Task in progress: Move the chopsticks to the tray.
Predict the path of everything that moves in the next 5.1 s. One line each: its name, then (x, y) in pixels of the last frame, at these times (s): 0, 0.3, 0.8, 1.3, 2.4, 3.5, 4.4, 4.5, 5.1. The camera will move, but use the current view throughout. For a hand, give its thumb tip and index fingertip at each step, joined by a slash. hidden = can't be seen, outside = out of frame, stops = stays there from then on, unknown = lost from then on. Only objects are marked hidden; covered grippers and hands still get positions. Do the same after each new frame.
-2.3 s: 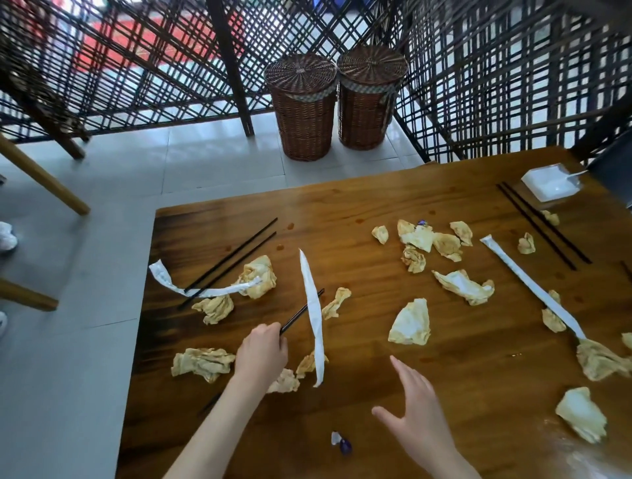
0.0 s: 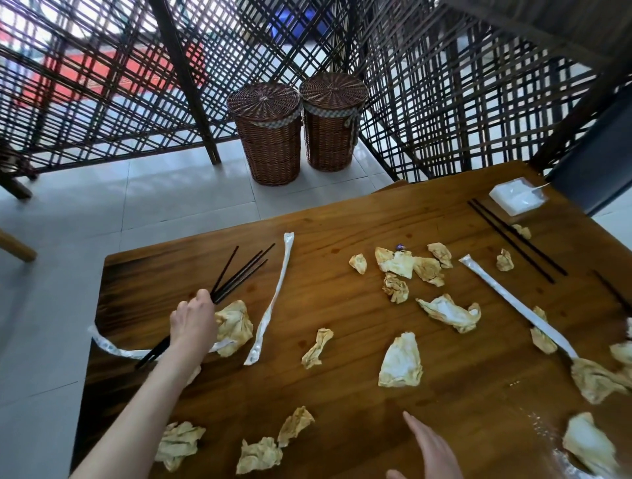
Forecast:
black chopsticks: (202, 308) (219, 285) (333, 330) (471, 346) (584, 326) (514, 311) (482, 300) stops
black chopsticks: (209, 304) (223, 288) hidden hidden hidden hidden hidden hidden hidden
black chopsticks: (614, 293) (614, 293) (614, 293) (614, 293) outside outside (554, 230) (554, 231) (552, 237)
left hand: (202, 306)/(207, 304) (211, 299)/(215, 292) (345, 326)/(345, 341) (478, 343)/(485, 351) (586, 319)/(600, 338) (522, 306)/(519, 314) (488, 295)/(491, 304) (486, 297)/(491, 307) (489, 300)/(492, 308)
right hand: (380, 442)/(405, 387) (393, 455)/(418, 395) (490, 421)/(499, 367) (605, 394)/(600, 343) outside outside (513, 246)/(519, 228) (512, 245)/(518, 229) (519, 247)/(522, 249)

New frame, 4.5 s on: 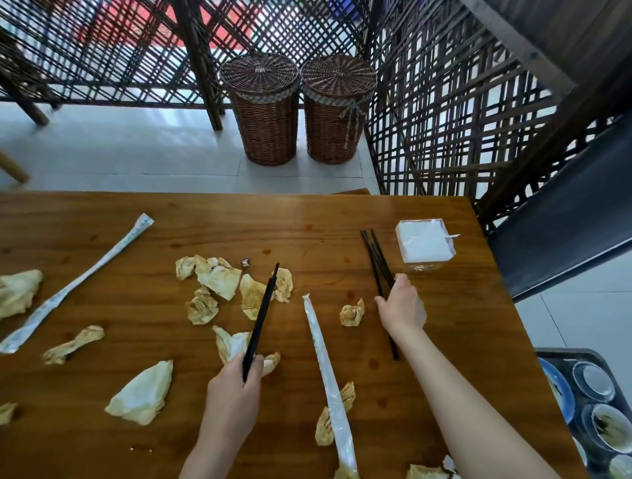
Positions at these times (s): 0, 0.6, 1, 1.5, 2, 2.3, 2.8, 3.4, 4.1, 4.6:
black chopsticks: (252, 351) (249, 357) (257, 360) (294, 395) outside outside outside outside outside outside
black chopsticks: (395, 294) (391, 301) (402, 301) (449, 366) outside outside outside outside outside outside
left hand: (258, 349)/(264, 363) (257, 355)/(264, 365) (264, 357)/(268, 366) (305, 390)/(309, 413) (376, 459)/(384, 465) outside outside outside outside outside
right hand: (380, 296)/(399, 278) (390, 301)/(397, 303) (404, 303)/(409, 287) (430, 346)/(428, 336) (498, 445)/(488, 449) outside/(517, 469) outside outside outside outside

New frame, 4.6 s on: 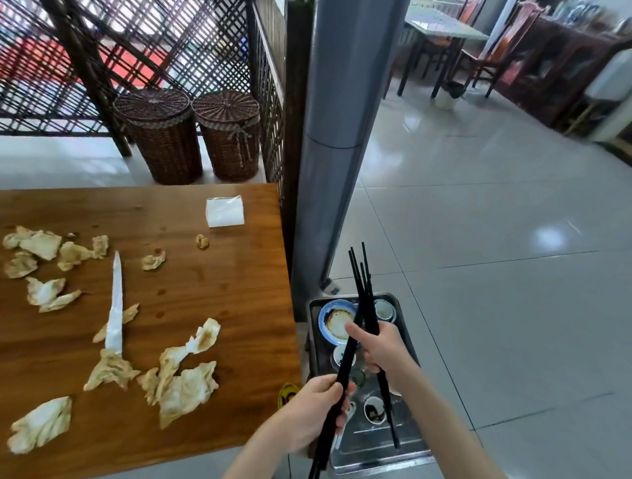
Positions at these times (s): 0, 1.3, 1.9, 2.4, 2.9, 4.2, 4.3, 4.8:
black chopsticks: (343, 373) (430, 311) (436, 316) (437, 317) (439, 327) (429, 392) (428, 398) (422, 402)
left hand: (341, 383)/(353, 395) (407, 365)/(416, 372) (398, 365)/(413, 364) (406, 364)/(417, 364) (408, 368)/(420, 369) (370, 388)/(375, 385) (368, 389)/(373, 386) (362, 390)/(369, 386)
right hand: (342, 325)/(361, 335) (426, 297)/(424, 303) (422, 304)/(424, 315) (423, 304)/(423, 312) (425, 320)/(427, 335) (416, 391)/(418, 400) (416, 396)/(417, 403) (413, 409)/(422, 410)

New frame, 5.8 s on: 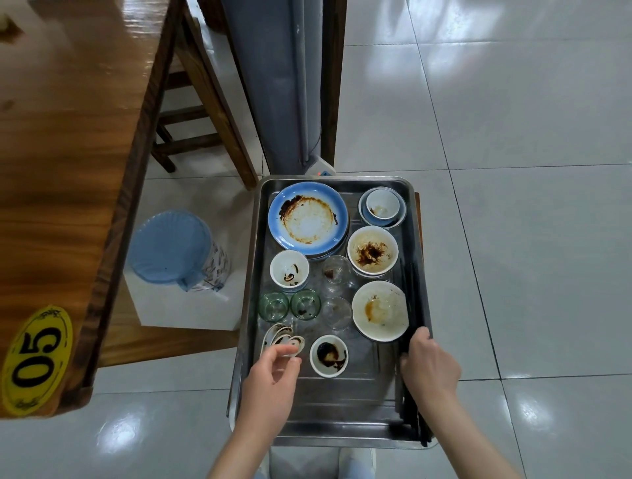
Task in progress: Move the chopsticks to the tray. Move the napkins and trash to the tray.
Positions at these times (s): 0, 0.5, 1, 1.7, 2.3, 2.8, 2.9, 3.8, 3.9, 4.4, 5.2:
black chopsticks: (415, 356) (414, 355) (414, 354) (410, 349) (410, 348) (409, 346) (410, 345) (417, 372) (417, 372) (417, 372) hidden
left hand: (296, 355)/(299, 348) (293, 352)/(296, 345) (293, 348)/(298, 343) (301, 357)/(306, 352) (304, 353)/(309, 349) (301, 350)/(306, 345) (305, 348)/(310, 344) (308, 327)/(301, 308) (296, 310)/(274, 266) outside unknown
right hand: (415, 352)/(419, 348) (408, 341)/(427, 304) (400, 350)/(415, 316) (415, 361)/(415, 360) (423, 354)/(420, 358) (415, 341)/(417, 350) (417, 340)/(418, 348) (370, 320)/(388, 285) (353, 303)/(380, 244) outside/(43, 121) unknown

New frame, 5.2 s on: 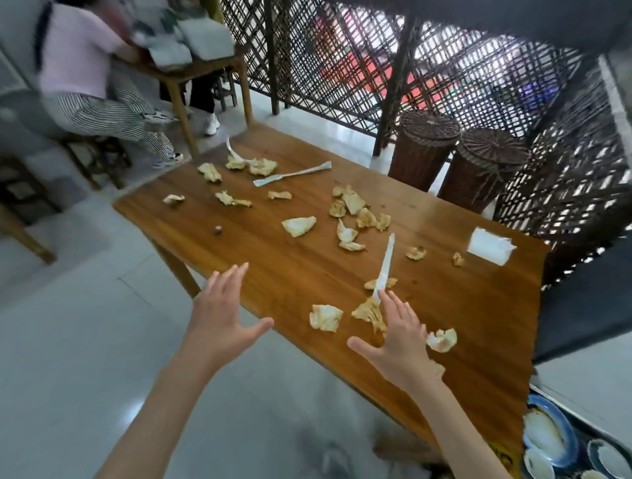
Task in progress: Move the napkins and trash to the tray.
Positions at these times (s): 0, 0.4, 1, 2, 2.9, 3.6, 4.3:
small crumpled napkin: (174, 198) (174, 198) (174, 198) (185, 181) hidden hidden hidden
crumpled napkin wad: (209, 172) (209, 172) (209, 172) (209, 172) (206, 176) (207, 178) (246, 165)
crumpled napkin wad: (225, 198) (225, 198) (225, 198) (225, 198) (225, 198) (235, 201) (292, 221)
left hand: (275, 315)/(245, 259) (217, 248)/(194, 210) (173, 186)/(164, 161) (186, 182)/(194, 181) (203, 177)/(212, 174) (203, 180)/(216, 171) (242, 169)/(253, 149)
right hand: (342, 332)/(377, 286) (283, 266)/(312, 230) (218, 206)/(248, 180) (205, 223)/(230, 208) (212, 196)/(234, 183) (240, 200)/(242, 200) (287, 221)/(293, 222)

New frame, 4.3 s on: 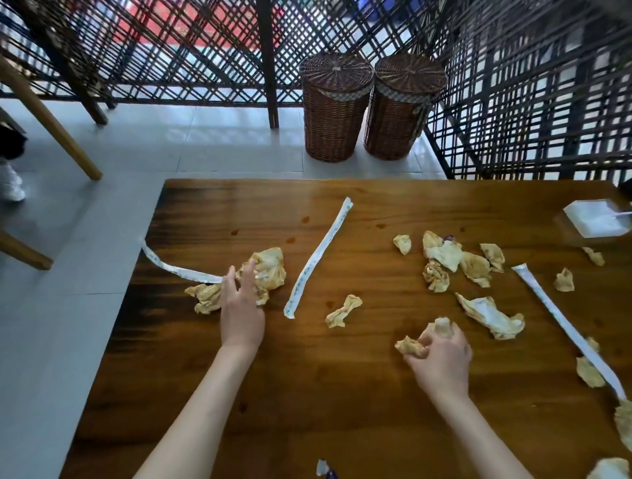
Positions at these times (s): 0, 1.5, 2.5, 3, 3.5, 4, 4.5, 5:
crumpled napkin wad: (249, 289) (224, 328) (273, 284) (317, 299) (311, 319) (300, 348) (356, 366) (491, 417)
crumpled napkin wad: (415, 347) (334, 330) (383, 369) (380, 413) (335, 466) outside (449, 460) outside
twisted brown napkin: (344, 311) (333, 335) hidden hidden hidden hidden hidden hidden
crumpled brown napkin: (205, 296) (229, 341) hidden hidden hidden hidden hidden hidden
large stained napkin: (267, 269) (267, 269) (277, 279) (322, 299) hidden hidden hidden hidden
curved white paper sleeve: (193, 275) (215, 302) (284, 255) (335, 274) (330, 282) (321, 303) (370, 315) (482, 351)
long white paper sleeve: (317, 256) (317, 256) (317, 256) (318, 247) (327, 263) (316, 282) (344, 298) (456, 342)
crumpled pale napkin: (609, 469) (609, 469) (609, 469) (609, 469) (609, 469) (609, 469) (609, 469) (589, 472)
left hand: (249, 303)/(247, 257) (225, 332)/(217, 306) (271, 294)/(263, 270) (319, 307)/(311, 279) (316, 327)/(302, 292) (308, 359)/(293, 319) (367, 385)/(352, 339) (511, 436)/(484, 393)
right hand: (406, 352)/(416, 346) (337, 334)/(330, 314) (390, 375)/(378, 348) (386, 416)/(374, 387) (341, 475)/(333, 440) outside/(312, 469) (459, 468)/(450, 442) outside/(608, 476)

